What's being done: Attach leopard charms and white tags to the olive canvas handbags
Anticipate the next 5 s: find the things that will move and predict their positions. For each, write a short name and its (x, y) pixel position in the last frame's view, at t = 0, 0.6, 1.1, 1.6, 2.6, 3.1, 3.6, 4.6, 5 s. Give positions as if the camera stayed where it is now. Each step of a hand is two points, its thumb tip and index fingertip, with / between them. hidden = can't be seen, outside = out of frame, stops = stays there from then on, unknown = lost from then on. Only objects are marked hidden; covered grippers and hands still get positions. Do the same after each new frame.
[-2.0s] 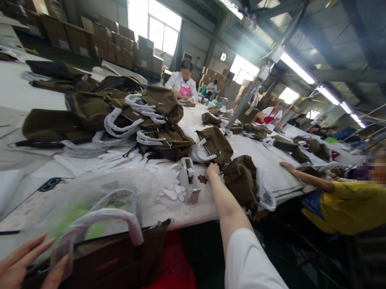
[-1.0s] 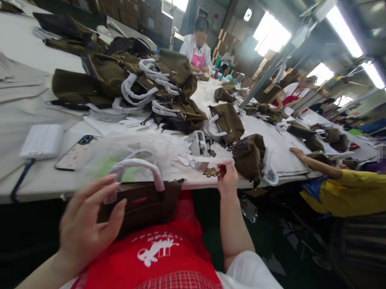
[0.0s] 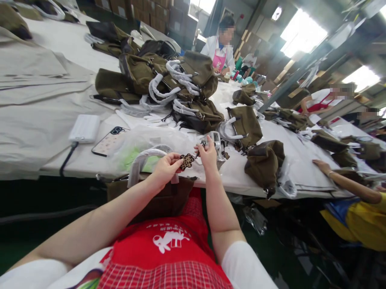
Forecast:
leopard-print charm with metal ring: (188, 161) (180, 193) (183, 201) (175, 192) (182, 210) (179, 206) (181, 205) (182, 205) (187, 212)
left hand: (189, 160)/(184, 160) (182, 189)/(178, 188) (189, 195)/(184, 195) (179, 187)/(176, 188) (187, 211)/(190, 204) (186, 206)/(182, 198) (185, 205)/(186, 192) (184, 198)/(180, 204) (179, 188)/(177, 191)
right hand: (198, 143)/(205, 137) (207, 183)/(206, 179) (198, 208)/(198, 195) (194, 201)/(192, 203) (192, 204)/(191, 208) (197, 202)/(196, 201) (188, 202)/(191, 198) (187, 200)/(185, 200) (186, 196)/(184, 202)

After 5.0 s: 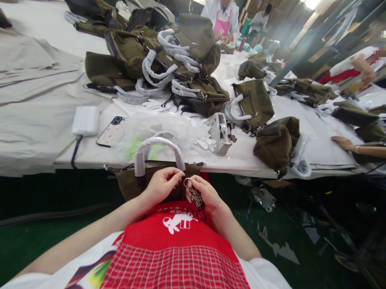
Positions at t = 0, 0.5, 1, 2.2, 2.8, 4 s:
leopard-print charm with metal ring: (195, 195) (190, 189) (184, 185) (185, 182) (181, 183) (183, 178)
left hand: (184, 174)/(183, 177) (186, 161)/(181, 163) (183, 164)/(176, 168) (184, 175)/(183, 184) (185, 177)/(183, 177) (179, 178)/(179, 175)
right hand: (192, 181)/(190, 187) (186, 176)/(185, 182) (178, 173)/(178, 178) (185, 176)/(183, 176) (185, 184)/(185, 186) (209, 150)/(209, 152)

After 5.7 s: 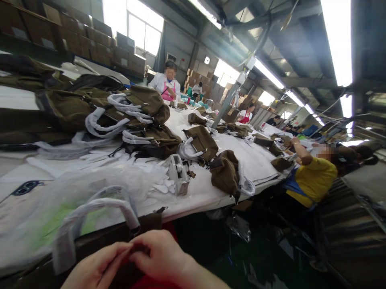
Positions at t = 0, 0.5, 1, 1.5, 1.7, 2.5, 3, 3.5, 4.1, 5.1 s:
leopard-print charm with metal ring: hidden (136, 245) (133, 256) (131, 257) (129, 258) (129, 259) (136, 241) (131, 254) (132, 249) (130, 258)
right hand: (132, 257)/(126, 247) (155, 235)/(152, 241) (147, 241)/(143, 247) (150, 237)/(146, 241) (148, 236)/(144, 241) (146, 234)/(142, 238) (137, 231)/(136, 237) (140, 235)/(137, 238) (140, 233)/(138, 235) (141, 236)/(137, 242)

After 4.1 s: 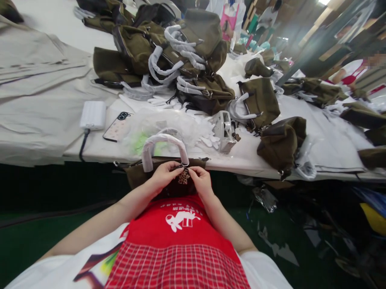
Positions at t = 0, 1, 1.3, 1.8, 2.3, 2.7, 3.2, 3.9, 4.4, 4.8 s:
left hand: (187, 169)/(184, 170) (187, 174)/(180, 174) (187, 174)/(183, 174) (182, 170)/(184, 169) (182, 167)/(181, 170) (182, 170)/(184, 170) (177, 167)/(178, 172) (181, 172)/(180, 169) stops

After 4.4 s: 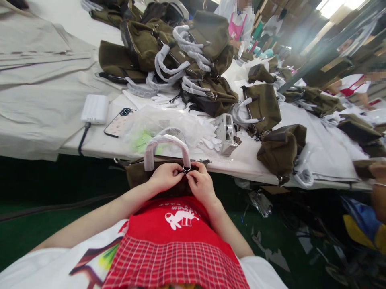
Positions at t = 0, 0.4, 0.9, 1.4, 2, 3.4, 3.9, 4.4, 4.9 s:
left hand: (184, 174)/(183, 176) (184, 173)/(184, 175) (183, 173)/(183, 174) (186, 166)/(185, 170) (179, 169)/(181, 170) (186, 166)/(186, 167) (189, 169)/(188, 171) (189, 173)/(189, 177) (190, 180)/(188, 185)
right hand: (189, 177)/(186, 178) (190, 175)/(186, 176) (190, 175)/(186, 176) (189, 170)/(186, 170) (189, 169)/(186, 167) (188, 164)/(188, 166) (194, 175)/(193, 173) (191, 177)/(189, 178) (190, 181)/(187, 183)

